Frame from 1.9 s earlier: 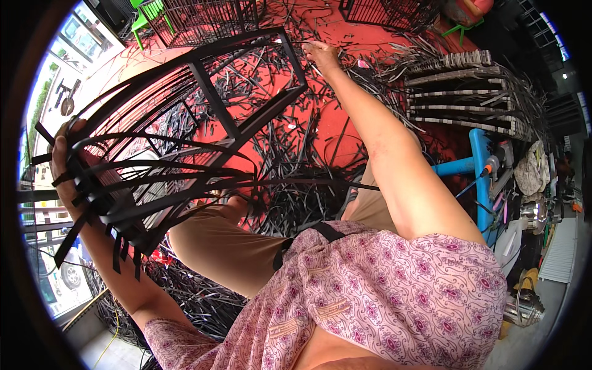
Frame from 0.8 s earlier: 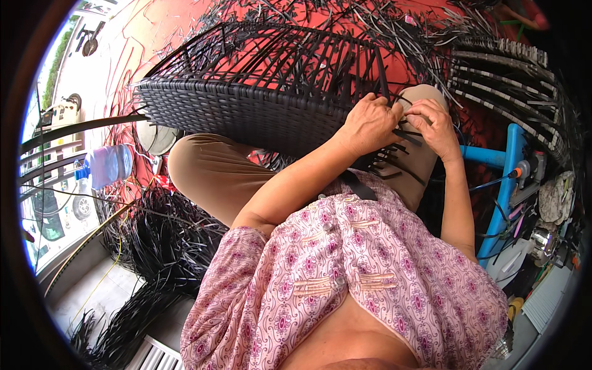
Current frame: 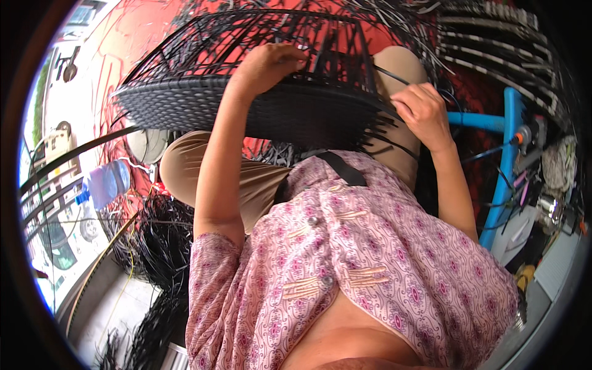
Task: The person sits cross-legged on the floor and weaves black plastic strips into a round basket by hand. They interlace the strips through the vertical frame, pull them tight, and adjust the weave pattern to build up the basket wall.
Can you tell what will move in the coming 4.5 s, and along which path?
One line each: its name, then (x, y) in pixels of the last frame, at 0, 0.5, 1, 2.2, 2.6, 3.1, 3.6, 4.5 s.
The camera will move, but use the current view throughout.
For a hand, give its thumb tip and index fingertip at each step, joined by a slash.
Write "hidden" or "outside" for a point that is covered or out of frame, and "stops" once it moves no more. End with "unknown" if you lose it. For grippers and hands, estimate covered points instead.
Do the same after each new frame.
black woven basket frame: (254, 83) (234, 87) (220, 80) (260, 89) (270, 96) (249, 94) (251, 87) (278, 34)
left hand: (298, 65)/(303, 58) (136, 62)/(135, 64) (126, 80)/(127, 78) (104, 93)/(103, 92) (102, 84)/(98, 81) (123, 122)/(129, 123) (140, 92)/(137, 94) (148, 56)/(141, 56)
right hand: (399, 102)/(400, 100) (410, 108)/(409, 103) (412, 107)/(406, 100) (408, 117)/(401, 105) (421, 94)/(420, 78) (377, 116)/(384, 111) (371, 111)/(382, 112) (423, 19)/(431, 23)

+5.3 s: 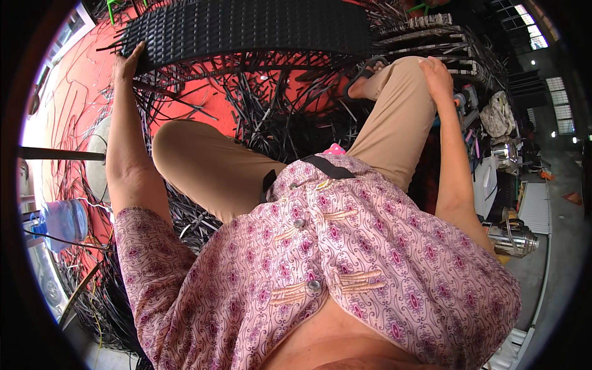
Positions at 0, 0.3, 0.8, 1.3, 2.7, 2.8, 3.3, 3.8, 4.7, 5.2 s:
black woven basket frame: (250, 32) (249, 48) (268, 82) (261, 97) (273, 69) (272, 70) (259, 74) (261, 76) (284, 67) (285, 68)
left hand: (142, 45)/(121, 51) (136, 71)/(122, 75) (127, 132)/(120, 132) (116, 159)/(113, 161) (311, 64)/(307, 52) (310, 64)/(306, 52) (307, 60)/(303, 49) (307, 56)/(304, 44) (326, 54)/(322, 40) (335, 59)/(327, 46)
right hand: (419, 61)/(429, 56) (396, 59)/(408, 52) (341, 48)/(345, 37) (340, 65)/(344, 58) (320, 65)/(320, 54) (319, 64)/(319, 54) (315, 60)/(319, 50) (323, 58)/(326, 47) (353, 58)/(356, 47) (360, 60)/(367, 52)

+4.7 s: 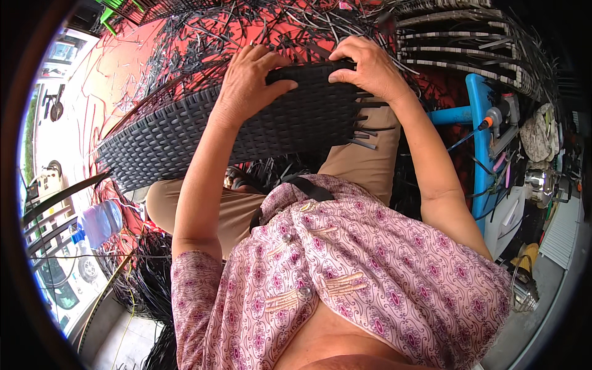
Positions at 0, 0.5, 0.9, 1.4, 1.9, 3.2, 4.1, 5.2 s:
black woven basket frame: (236, 116) (240, 113) (237, 116) (231, 120) (222, 123) (212, 130) (202, 126) (191, 129)
left hand: (288, 81)/(282, 62) (306, 81)/(294, 65) (306, 84)/(295, 68) (308, 87)/(297, 75) (235, 95)/(233, 77) (218, 101)/(212, 81) (197, 104)/(195, 87) (177, 111)/(172, 97)
right hand: (330, 77)/(335, 58) (341, 77)/(352, 62) (344, 72)/(354, 67) (351, 81)/(356, 82) (278, 90)/(285, 75) (236, 97)/(239, 75) (225, 100)/(225, 81) (195, 107)/(192, 90)

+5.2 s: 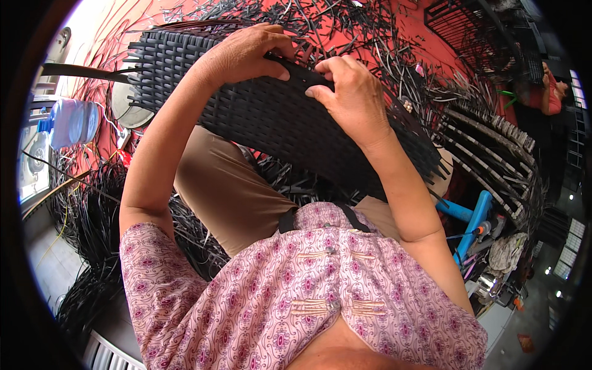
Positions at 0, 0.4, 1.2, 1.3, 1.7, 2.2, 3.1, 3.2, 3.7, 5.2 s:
black woven basket frame: (287, 106) (281, 108) (269, 104) (270, 104) (265, 106) (261, 101) (253, 97) (252, 91) (252, 94) (234, 88)
left hand: (282, 76)/(287, 57) (278, 78)/(288, 58) (251, 66)/(258, 46) (251, 67)/(256, 46) (250, 68)/(251, 49) (222, 56)/(226, 37) (215, 55)/(223, 31) (201, 52)/(210, 27) (198, 50)/(202, 31) (175, 38)/(181, 24)
right hand: (311, 91)/(323, 73) (295, 88)/(313, 69) (268, 75)/(283, 55) (267, 76)/(282, 55) (266, 77)/(278, 59) (240, 66)/(250, 44) (228, 58)/(239, 36) (220, 58)/(230, 35) (210, 54)/(223, 35) (182, 48)/(186, 28)

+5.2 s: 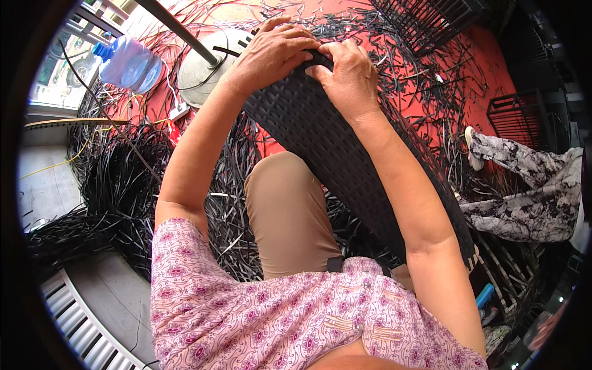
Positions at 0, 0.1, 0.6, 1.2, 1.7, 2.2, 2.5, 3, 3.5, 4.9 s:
black woven basket frame: (347, 139) (346, 137) (344, 139) (340, 139) (345, 137) (344, 143) (349, 138) (365, 147) (374, 161) (398, 169)
left hand: (310, 55)/(319, 44) (309, 58)/(320, 44) (304, 61)/(321, 47) (269, 18)/(271, 10) (290, 11)/(268, 11) (284, 20)/(273, 17) (265, 32)/(263, 36) (268, 30)/(268, 36) (265, 30)/(264, 35) (388, 122)/(402, 107)
right hand: (311, 69)/(323, 51) (311, 70)/(322, 52) (310, 70)/(326, 55) (306, 67)/(312, 45) (310, 56)/(314, 43) (312, 57)/(315, 49) (308, 61)/(314, 55) (349, 98)/(358, 78) (343, 98)/(349, 96) (410, 151)/(431, 134)

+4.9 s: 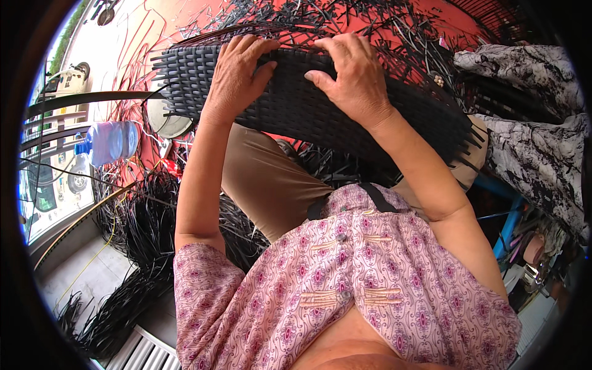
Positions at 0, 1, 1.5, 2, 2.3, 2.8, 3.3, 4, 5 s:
black woven basket frame: (310, 97) (344, 110) (326, 109) (337, 101) (360, 108) (368, 116) (358, 115) stops
left hand: (274, 65)/(278, 44) (300, 75)/(294, 55) (310, 91)/(308, 65) (339, 101)/(339, 71) (347, 105)/(349, 81) (344, 103)/(350, 82) (424, 131)/(429, 110) (430, 139)/(424, 116) (427, 146)/(429, 129)
right hand: (312, 74)/(320, 46) (307, 89)/(328, 67) (369, 110)/(384, 89) (376, 117)/(392, 96) (375, 116)/(395, 102) (380, 120)/(398, 103) (458, 139)/(460, 137) (460, 139)/(457, 140) (452, 161)/(457, 163)

